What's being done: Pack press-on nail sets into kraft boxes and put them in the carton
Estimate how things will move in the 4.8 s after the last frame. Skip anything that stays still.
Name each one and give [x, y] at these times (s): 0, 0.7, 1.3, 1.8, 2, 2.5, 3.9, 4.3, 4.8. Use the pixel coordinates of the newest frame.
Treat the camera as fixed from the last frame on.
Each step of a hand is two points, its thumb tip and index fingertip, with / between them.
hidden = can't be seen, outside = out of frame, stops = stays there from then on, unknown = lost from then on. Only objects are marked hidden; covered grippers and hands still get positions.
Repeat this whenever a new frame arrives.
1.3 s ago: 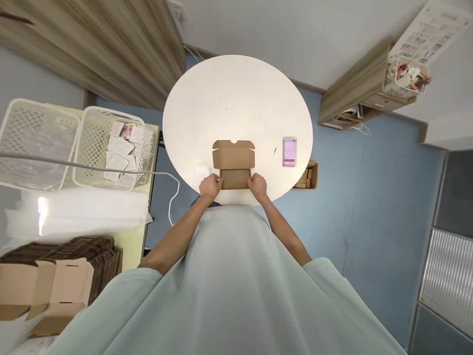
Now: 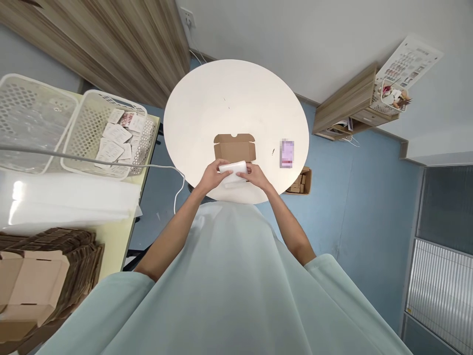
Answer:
small kraft mailer box: [235, 155] [235, 155] [236, 159] [237, 157] [238, 156] [240, 166] [238, 170] [239, 170] [245, 177]
left hand: [232, 171]/[227, 164] [233, 176]/[232, 171] [221, 154]/[207, 144] [224, 150]/[214, 137] [225, 154]/[219, 139] [225, 176]/[224, 161] [223, 182]/[223, 175] [226, 180]/[224, 173] [230, 172]/[228, 174]
right hand: [235, 173]/[237, 170] [242, 172]/[244, 170] [250, 150]/[256, 147] [249, 146]/[254, 139] [250, 150]/[253, 142] [254, 175]/[256, 164] [251, 182]/[249, 179] [252, 179]/[251, 174] [261, 174]/[260, 187]

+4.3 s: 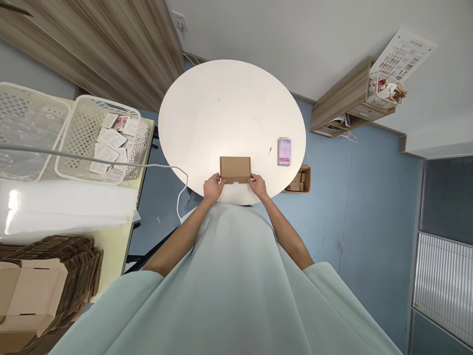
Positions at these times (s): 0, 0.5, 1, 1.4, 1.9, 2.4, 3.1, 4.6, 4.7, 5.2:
small kraft mailer box: [236, 170] [241, 176] [242, 177] [242, 176] [240, 187] [248, 195] [306, 194] [310, 173] [307, 172] [299, 170]
left hand: [223, 180]/[222, 173] [227, 172]/[226, 175] [229, 176]/[226, 177] [229, 175]/[227, 176] [229, 191]/[226, 189] [234, 201]/[236, 195] [301, 197]/[301, 185] [305, 177]/[304, 174] [302, 175]/[302, 172] [295, 172]/[295, 171]
right hand: [250, 179]/[249, 174] [258, 173]/[258, 186] [256, 178]/[255, 181] [255, 176]/[255, 177] [251, 195]/[252, 192] [260, 205]/[262, 200] [313, 206]/[313, 200] [312, 175]/[309, 173] [309, 174]/[306, 173] [302, 172]/[300, 170]

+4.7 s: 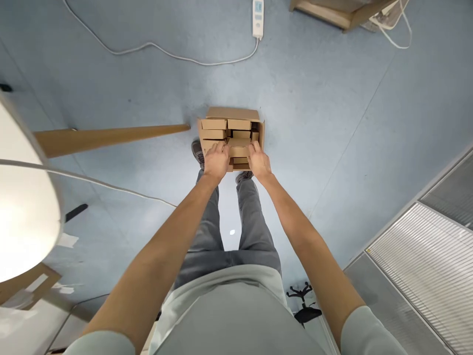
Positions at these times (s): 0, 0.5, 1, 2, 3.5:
small kraft mailer box: [239, 150] [236, 137] [237, 137] hidden hidden
left hand: [227, 157]/[232, 147] [223, 142]/[228, 137] [219, 167]/[225, 161] [167, 335]/[180, 318] unknown
right hand: [246, 152]/[243, 147] [244, 141]/[243, 135] [252, 165]/[247, 166] [234, 318]/[229, 308] unknown

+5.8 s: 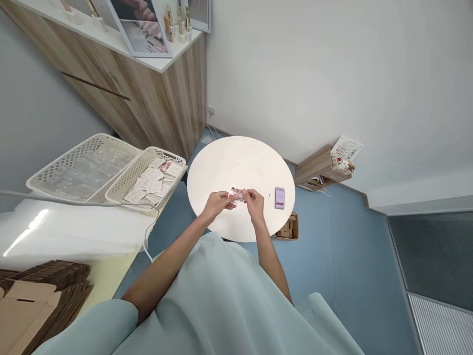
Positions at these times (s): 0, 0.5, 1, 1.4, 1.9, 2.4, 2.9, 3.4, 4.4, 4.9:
card of press-on nails: [238, 194] [243, 193] [235, 190] [231, 187] [230, 192] [230, 187] [234, 191] [236, 190] [240, 195] [238, 203]
left hand: [241, 196]/[232, 201] [239, 190]/[245, 194] [240, 197]/[232, 187] [227, 189]/[224, 187] [220, 189]/[233, 193] [233, 195]/[225, 183] [229, 191]/[226, 187] [229, 189]/[227, 193] [239, 188]/[236, 190] [239, 193]/[237, 199]
right hand: [243, 189]/[241, 193] [250, 187]/[244, 192] [240, 186]/[239, 189] [239, 182]/[238, 186] [236, 183]/[234, 187] [233, 185]/[233, 187] [241, 184]/[240, 189] [243, 183]/[243, 188] [244, 202]/[246, 197] [234, 206]/[238, 192]

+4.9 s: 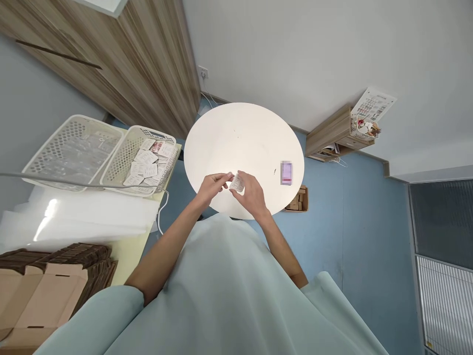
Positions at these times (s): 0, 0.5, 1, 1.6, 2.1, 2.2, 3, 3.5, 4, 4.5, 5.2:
card of press-on nails: [237, 183] [230, 184] [213, 190] [207, 191] stops
clear hinged plastic case: hidden hidden hidden hidden hidden hidden hidden [110, 165] [201, 182] [243, 195] [245, 200]
left hand: [234, 174]/[235, 180] [230, 185]/[227, 189] [210, 189]/[207, 191] [168, 193]/[167, 186] [116, 175]/[97, 167] [104, 171]/[80, 164] [90, 176]/[64, 167] [124, 172]/[107, 148] [202, 197]/[200, 163] [244, 207]/[244, 181] [246, 213]/[246, 185]
right hand: [231, 188]/[234, 172] [229, 195]/[234, 170] [209, 195]/[206, 174] [194, 192]/[191, 172] [146, 188]/[140, 164] [137, 187]/[131, 164] [132, 184]/[126, 162] [132, 186]/[139, 159] [195, 193]/[201, 171] [237, 205]/[242, 187] [240, 209]/[245, 190]

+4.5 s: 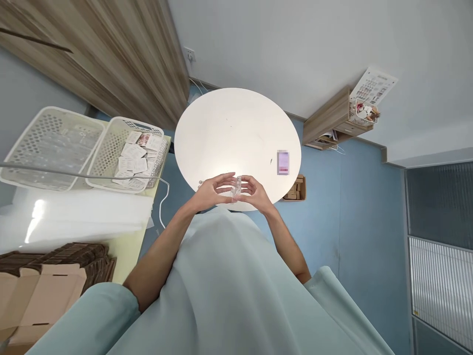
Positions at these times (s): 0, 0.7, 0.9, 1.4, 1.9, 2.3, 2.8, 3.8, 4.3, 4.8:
card of press-on nails: [201, 183] [201, 183] [201, 183] hidden hidden hidden [208, 185] [228, 170] [235, 191] [235, 193]
clear hinged plastic case: [237, 187] [239, 192] [236, 191] [230, 186] [228, 181] [211, 185] [158, 198] [204, 186] [236, 183] [235, 185]
left hand: [239, 200]/[238, 173] [241, 206]/[241, 177] [237, 206]/[237, 177] [224, 195]/[219, 161] [218, 188]/[215, 168] [208, 188]/[208, 175] [156, 202]/[156, 193] [199, 185]/[203, 180] [229, 181]/[235, 177] [229, 183]/[234, 179]
right hand: [232, 198]/[237, 179] [235, 202]/[239, 183] [232, 202]/[237, 182] [235, 195]/[239, 172] [241, 172]/[239, 175] [220, 169]/[223, 177] [208, 186]/[211, 177] [228, 170]/[235, 167] [237, 189]/[237, 184] [242, 182]/[244, 177]

